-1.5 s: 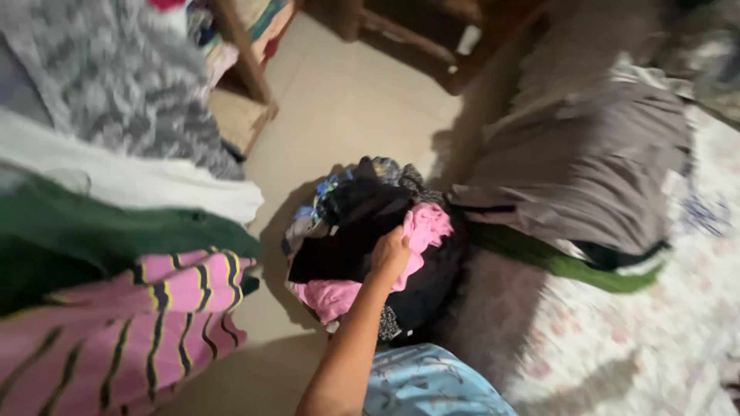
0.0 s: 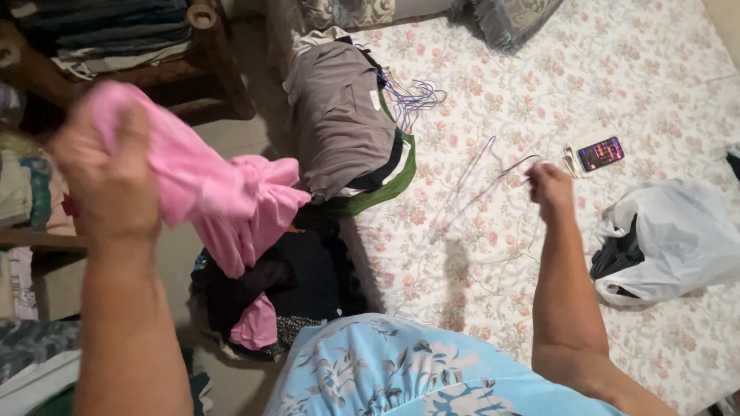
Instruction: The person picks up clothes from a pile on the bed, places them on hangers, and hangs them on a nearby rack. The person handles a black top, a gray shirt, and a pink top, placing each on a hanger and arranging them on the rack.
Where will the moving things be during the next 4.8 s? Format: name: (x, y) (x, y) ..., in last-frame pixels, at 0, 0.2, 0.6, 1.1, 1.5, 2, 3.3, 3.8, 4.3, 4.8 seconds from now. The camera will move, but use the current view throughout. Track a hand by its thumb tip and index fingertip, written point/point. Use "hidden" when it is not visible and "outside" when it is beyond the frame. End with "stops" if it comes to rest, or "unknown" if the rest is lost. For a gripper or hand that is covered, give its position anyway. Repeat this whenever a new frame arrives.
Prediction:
pink top: (225, 196) (272, 212) (332, 241) (265, 246) (221, 268) (242, 269) (175, 219) (194, 183) (177, 217) (192, 207)
purple wire hanger: (480, 185) (473, 183) (309, 150) (247, 179) (218, 186) (223, 185) (310, 262) (321, 95) (303, 82) (346, 94)
thin gray wire hanger: (486, 194) (473, 192) (368, 190) (442, 203) hidden hidden hidden hidden (407, 312) (407, 312)
left hand: (156, 115)/(166, 131) (253, 175)/(241, 172) (348, 191)/(344, 184) (258, 180)/(268, 188) (224, 194)/(236, 197) (261, 201)/(268, 199) (20, 172)/outside (68, 239)/(69, 218) outside outside
right hand: (533, 164)/(527, 173) (503, 166)/(498, 174) (400, 170)/(400, 181) (371, 214)/(365, 207) (461, 213)/(470, 194) (230, 195)/(227, 171) (259, 214)/(257, 210) (286, 73)/(284, 63) (306, 95)/(301, 82) (359, 88)/(362, 83)

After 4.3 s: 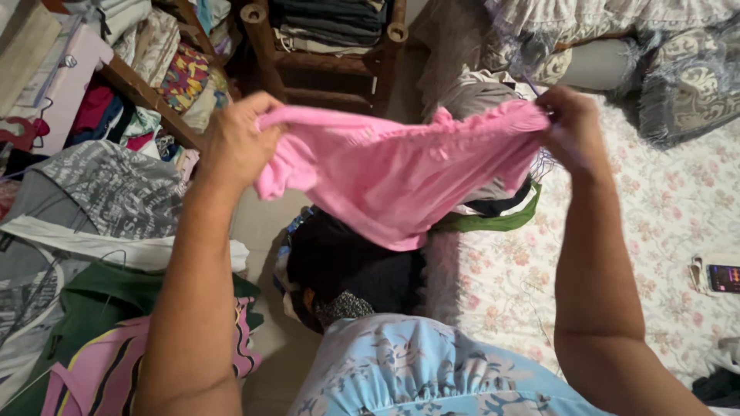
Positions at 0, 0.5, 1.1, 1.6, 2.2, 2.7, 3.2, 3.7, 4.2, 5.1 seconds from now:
pink top: (399, 171) (405, 167) (418, 186) (415, 188) (407, 224) (386, 243) (397, 258) (379, 249) (366, 213) (376, 207)
purple wire hanger: (538, 98) (570, 120) (610, 147) (620, 147) (431, 177) (390, 201) (397, 201) (437, 193) (415, 147) (365, 191)
left hand: (278, 119)/(281, 113) (267, 120)/(269, 116) (304, 151)/(301, 166) (297, 139)/(299, 146) (392, 172)/(400, 177) (375, 186)/(380, 198) (410, 239)/(403, 222) (370, 219)/(376, 216) (333, 161)/(335, 151) (332, 175)/(367, 178)
right hand: (532, 110)/(536, 98) (565, 120)/(573, 116) (571, 142)/(574, 132) (593, 119)/(598, 120) (451, 197)/(453, 194) (407, 237)/(410, 226) (408, 227)/(408, 227) (464, 191)/(455, 191) (465, 145)/(455, 147) (404, 170)/(409, 187)

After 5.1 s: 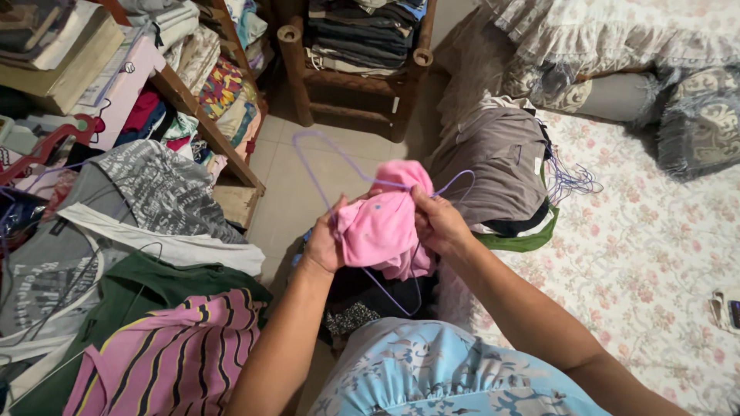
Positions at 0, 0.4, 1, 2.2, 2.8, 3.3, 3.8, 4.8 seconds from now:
pink top: (385, 225) (399, 219) (402, 230) (300, 166) (321, 167) (278, 139) (363, 250) (380, 216)
purple wire hanger: (376, 208) (382, 202) (399, 222) (403, 176) (388, 228) (361, 221) (420, 182) (416, 180)
left hand: (343, 192)/(377, 196) (331, 208)/(328, 196) (413, 210)/(395, 205) (262, 120)/(294, 114) (290, 117)/(314, 111) (239, 82)/(260, 69) (327, 227)/(334, 226) (373, 179)/(371, 176)
right hand: (415, 189)/(419, 206) (430, 186)/(431, 206) (428, 193)/(423, 204) (430, 164)/(426, 172) (395, 204)/(381, 185) (403, 208)/(400, 212) (447, 166)/(443, 172) (431, 176)/(427, 177)

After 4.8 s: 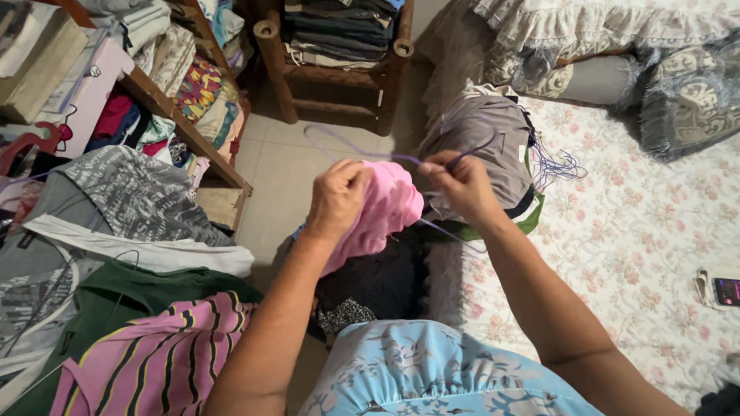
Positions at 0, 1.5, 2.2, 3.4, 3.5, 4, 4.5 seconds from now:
pink top: (376, 210) (382, 208) (395, 204) (407, 227) (408, 224) (414, 211) (398, 230)
purple wire hanger: (410, 173) (413, 133) (421, 155) (424, 158) (427, 151) (434, 151) (442, 141)
left hand: (368, 173)/(366, 170) (353, 147)/(350, 155) (340, 163)/(345, 165) (371, 210)/(372, 208) (371, 210)/(370, 209) (367, 207)/(362, 206) (376, 205)/(386, 186)
right hand: (425, 169)/(422, 170) (454, 141)/(455, 148) (435, 146)/(437, 147) (504, 148)/(506, 144) (532, 147)/(527, 149) (488, 161)/(485, 169) (413, 196)/(399, 194)

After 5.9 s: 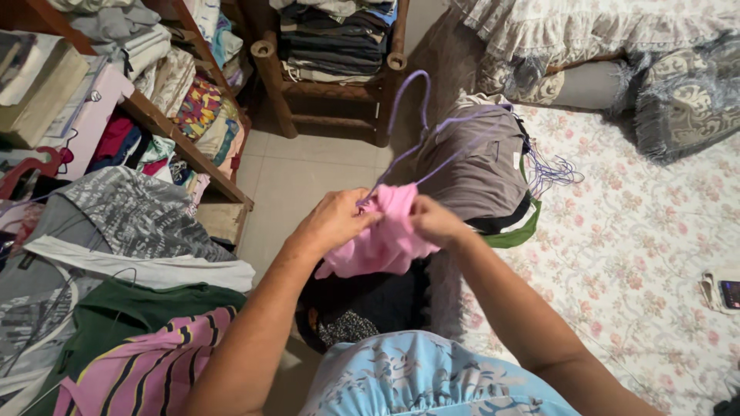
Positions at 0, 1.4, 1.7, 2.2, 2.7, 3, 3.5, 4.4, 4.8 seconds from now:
pink top: (379, 235) (411, 200) (389, 230) (392, 216) (399, 207) (396, 213) (377, 234) (372, 237) (376, 248)
purple wire hanger: (425, 148) (410, 138) (412, 149) (403, 150) (402, 144) (408, 145) (424, 135) (422, 141) (432, 150)
left hand: (373, 216)/(372, 200) (342, 202)/(333, 190) (350, 212)/(335, 200) (333, 208)/(319, 198) (331, 201)/(316, 185) (333, 200)/(322, 190) (375, 207)/(372, 193) (374, 208)/(369, 197) (383, 213)/(371, 209)
right hand: (401, 222)/(390, 215) (512, 145)/(486, 146) (470, 168)/(459, 175) (510, 148)/(499, 150) (510, 151)/(503, 148) (507, 154)/(492, 155) (405, 240)/(411, 237) (398, 214)/(395, 205) (399, 219)/(397, 214)

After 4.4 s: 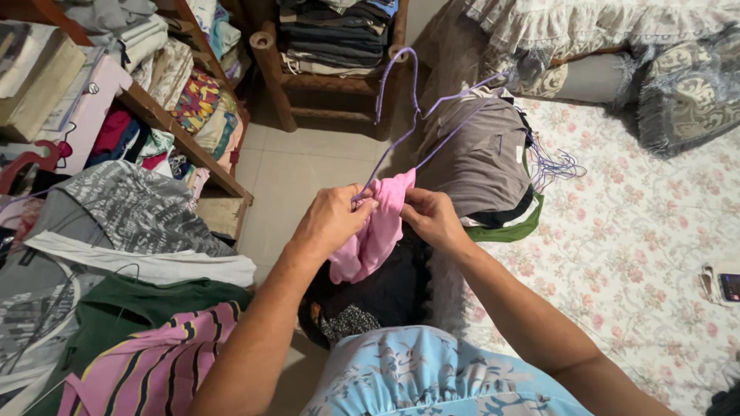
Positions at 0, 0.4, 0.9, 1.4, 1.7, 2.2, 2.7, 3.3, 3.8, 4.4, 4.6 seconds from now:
pink top: (372, 231) (377, 242) (388, 228) (395, 216) (380, 247) (387, 241) (388, 224) (393, 217) (392, 197) (369, 197) (364, 212)
purple wire hanger: (422, 133) (432, 141) (411, 154) (418, 156) (429, 160) (423, 168) (418, 163) (392, 149) (400, 124) (389, 123) (379, 151)
left hand: (374, 202)/(368, 191) (383, 206)/(371, 202) (357, 214)/(346, 212) (367, 217)/(361, 204) (380, 224)/(373, 211) (363, 226)/(355, 226) (361, 226)/(354, 218) (326, 216)/(314, 193) (322, 196)/(308, 181) (306, 187)/(295, 171) (293, 188)/(279, 172)
right hand: (399, 207)/(395, 198) (399, 212)/(397, 207) (451, 184)/(453, 178) (458, 185)/(453, 176) (401, 226)/(398, 230) (456, 188)/(452, 185) (439, 186)/(435, 187) (489, 157)/(485, 154) (511, 149)/(540, 113) (480, 138)/(485, 123) (470, 167)/(473, 175)

